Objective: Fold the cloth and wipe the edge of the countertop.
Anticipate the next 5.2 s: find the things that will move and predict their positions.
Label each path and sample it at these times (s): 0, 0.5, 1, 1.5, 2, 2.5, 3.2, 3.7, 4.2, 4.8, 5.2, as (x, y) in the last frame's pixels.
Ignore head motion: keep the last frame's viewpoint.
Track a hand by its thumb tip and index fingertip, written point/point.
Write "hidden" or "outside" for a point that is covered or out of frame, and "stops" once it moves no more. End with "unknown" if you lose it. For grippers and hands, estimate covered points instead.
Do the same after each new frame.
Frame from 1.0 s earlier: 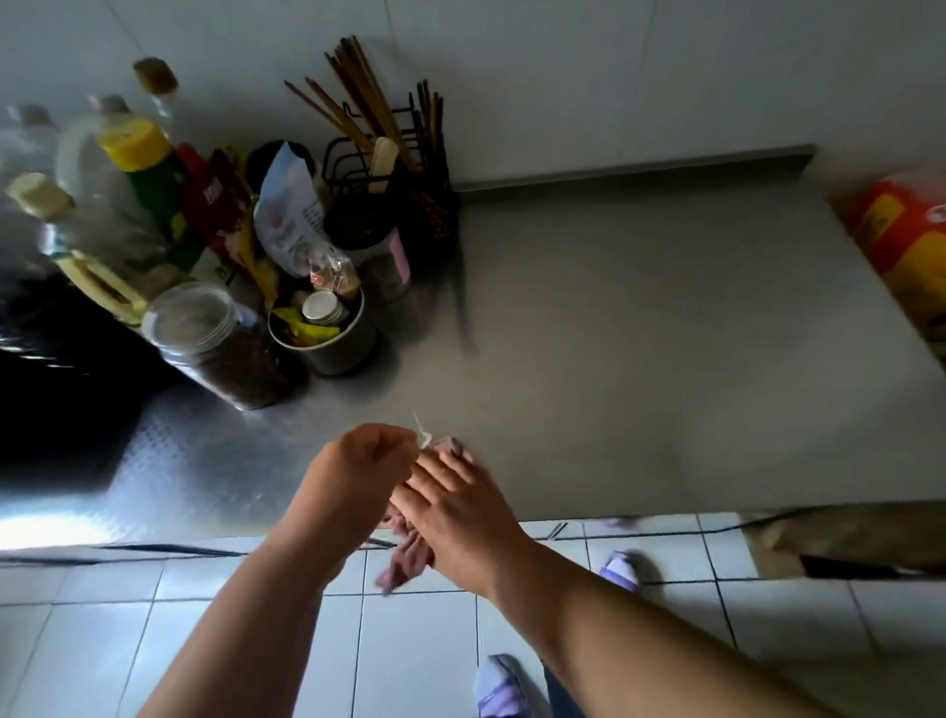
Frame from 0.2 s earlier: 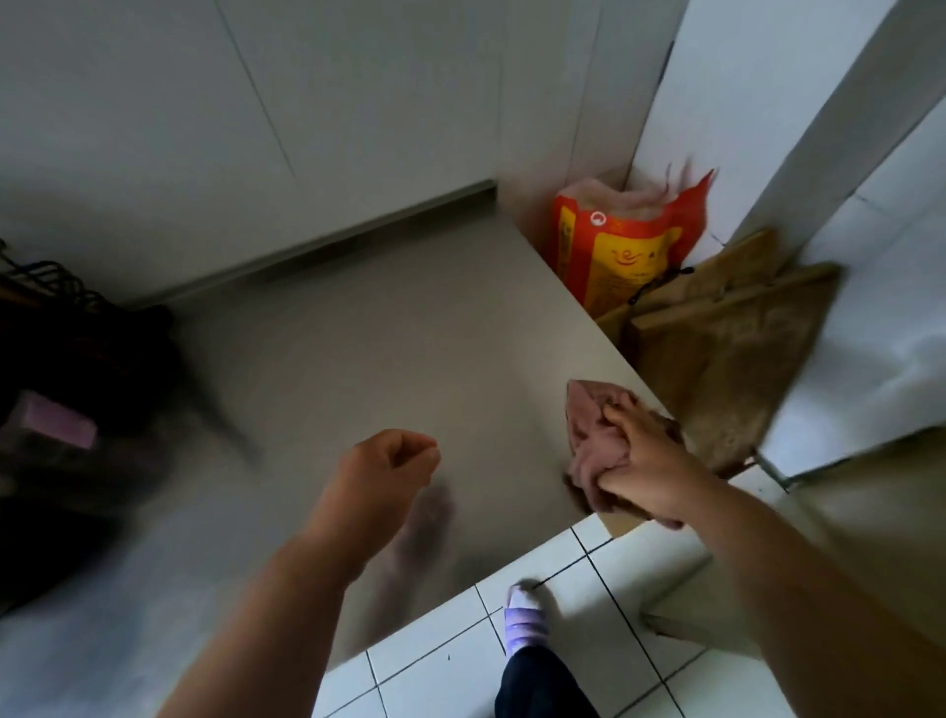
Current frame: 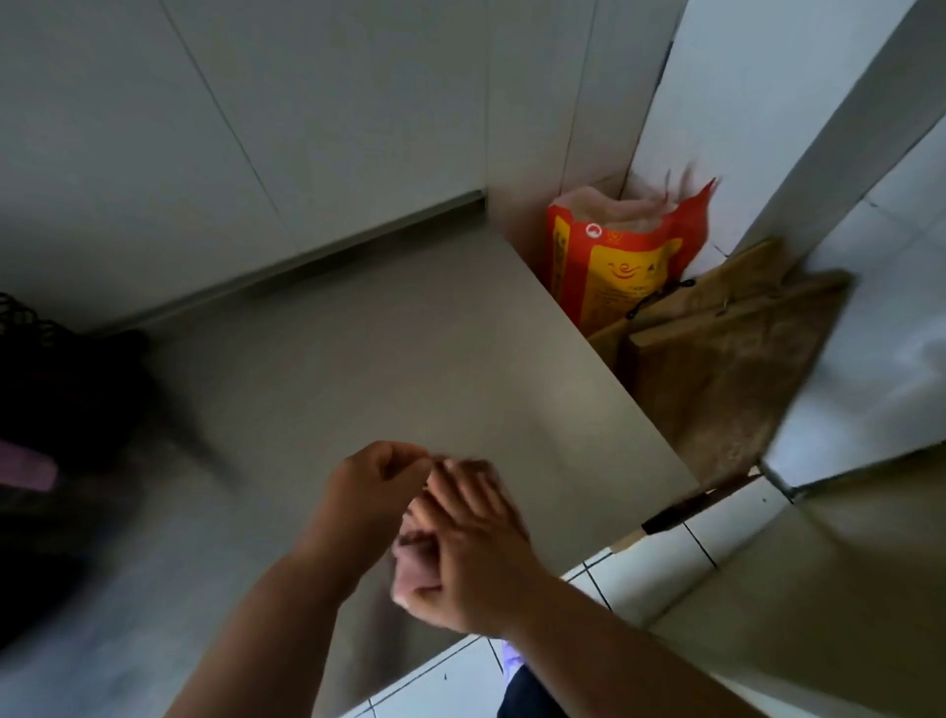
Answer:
pink cloth: (438, 545) (475, 286) (564, 340) (573, 438) (128, 645) outside (78, 679) outside (169, 623) (74, 676) (113, 652)
left hand: (435, 463)/(434, 461) (384, 368)/(393, 360) (426, 361)/(434, 355) (278, 519)/(281, 522) outside outside outside outside outside/(1, 660) outside outside
right hand: (402, 585)/(408, 502) (449, 294)/(466, 252) (546, 345)/(573, 308) (523, 466)/(564, 417) (97, 717)/(102, 656) outside (183, 616)/(199, 568) (172, 491)/(172, 492) (290, 518)/(294, 470) (114, 621)/(116, 575) (165, 610)/(213, 585)

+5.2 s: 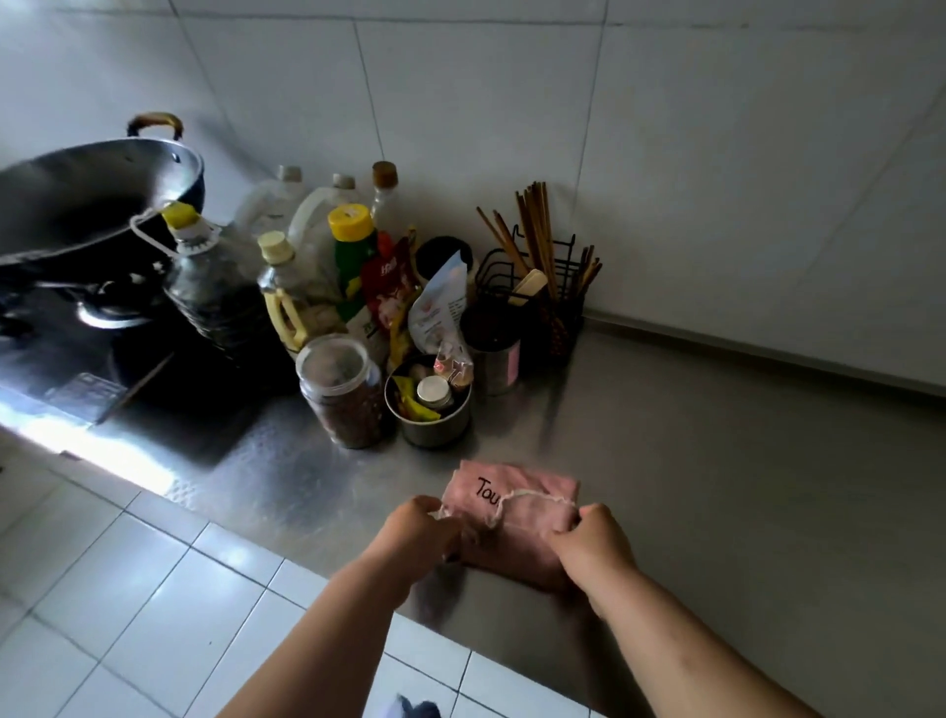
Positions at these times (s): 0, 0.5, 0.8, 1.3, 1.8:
pink cloth: (510, 518) (460, 502) (348, 484) (93, 432) outside
left hand: (461, 517)/(457, 506) (443, 481)/(435, 511) (335, 480)/(357, 502) (75, 428)/(95, 428) outside
right hand: (539, 520)/(563, 529) (455, 508)/(466, 516) (322, 479)/(339, 474) (212, 441)/(205, 449) (191, 407)/(186, 409)

